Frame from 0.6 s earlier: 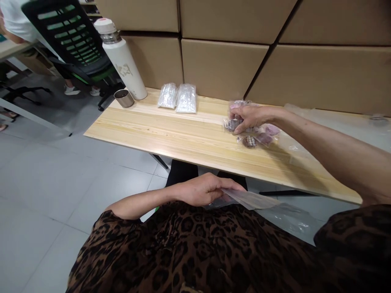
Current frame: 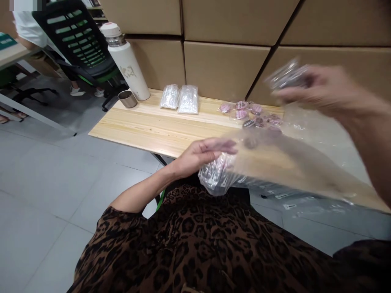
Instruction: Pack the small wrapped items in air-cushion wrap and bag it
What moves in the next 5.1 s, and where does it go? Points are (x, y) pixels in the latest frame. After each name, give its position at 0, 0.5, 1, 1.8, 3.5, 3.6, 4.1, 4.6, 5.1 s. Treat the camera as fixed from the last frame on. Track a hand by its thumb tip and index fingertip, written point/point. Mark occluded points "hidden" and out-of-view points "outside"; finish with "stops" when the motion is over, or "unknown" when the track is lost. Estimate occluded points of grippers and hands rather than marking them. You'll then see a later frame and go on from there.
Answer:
clear air-cushion wrap sheet: (269, 171) (252, 143) (254, 139) (259, 138) (249, 149) (249, 149) (255, 132) (259, 128) (260, 129)
bunch of small brown wrapped items: (287, 77) (245, 106) (217, 125) (218, 125) (231, 138) (232, 137) (225, 122) (220, 126) (224, 126)
left hand: (222, 157)/(235, 147) (214, 139)/(215, 128) (206, 122)/(210, 120) (203, 123)/(211, 112) (211, 122)/(218, 117) (212, 122)/(219, 117) (213, 125)/(213, 122) (201, 120)/(215, 114) (214, 123)/(220, 120)

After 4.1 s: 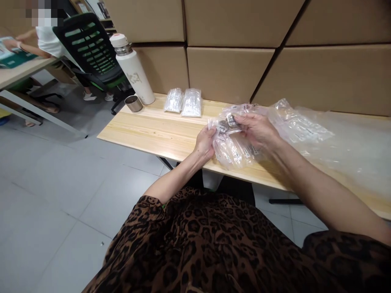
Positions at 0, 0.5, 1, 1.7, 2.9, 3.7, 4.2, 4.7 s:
clear air-cushion wrap sheet: (260, 134) (264, 131) (265, 132) (272, 141) (267, 131) (263, 133) (265, 131) (261, 138)
left hand: (216, 127)/(217, 125) (204, 123)/(218, 117) (217, 126)/(223, 123) (221, 126)/(230, 126) (210, 123)/(222, 117) (219, 131)/(222, 118) (234, 121)/(234, 122) (236, 121)/(235, 122)
right hand: (227, 113)/(236, 121) (222, 122)/(234, 117) (227, 118)/(234, 126) (224, 121)/(233, 121) (225, 131)/(230, 123) (225, 129)/(235, 123) (222, 135)/(228, 125) unknown

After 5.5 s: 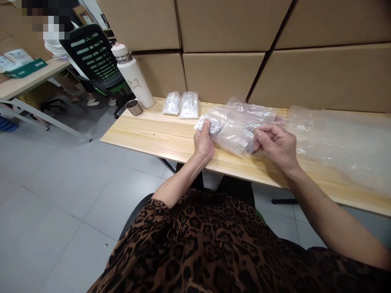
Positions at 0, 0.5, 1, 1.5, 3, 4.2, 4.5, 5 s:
clear air-cushion wrap sheet: (239, 130) (240, 126) (240, 123) (235, 120) (226, 119) (224, 102) (227, 99) (231, 122)
bunch of small brown wrapped items: (213, 126) (219, 130) (221, 133) (224, 135) (227, 126) (220, 117) (228, 104) (227, 107)
left hand: (208, 118)/(209, 115) (212, 121)/(216, 121) (216, 128)/(220, 129) (235, 139)/(229, 127) (230, 133)/(224, 111) (222, 106)/(216, 98) (213, 99)/(221, 99) (218, 103)/(217, 104)
right hand: (249, 130)/(254, 133) (241, 133)/(244, 130) (223, 144)/(214, 129) (233, 146)/(221, 131) (240, 140)/(231, 119) (226, 132)/(220, 106) (229, 125)/(225, 104) (228, 127)/(225, 123)

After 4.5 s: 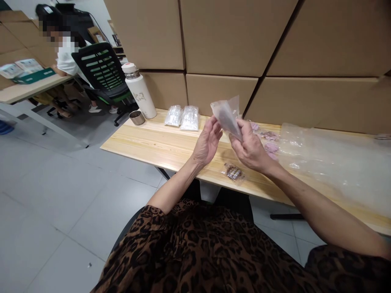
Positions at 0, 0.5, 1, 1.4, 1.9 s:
clear air-cushion wrap sheet: (227, 116) (230, 137) (211, 115) (227, 120) (222, 128)
bunch of small brown wrapped items: (227, 120) (227, 123) (207, 103) (225, 120) (221, 129)
left hand: (214, 116)/(221, 116) (218, 119)/(217, 120) (208, 105)/(206, 104) (230, 122)/(226, 118) (223, 126)/(219, 127)
right hand: (228, 139)/(225, 120) (228, 141)/(224, 137) unknown

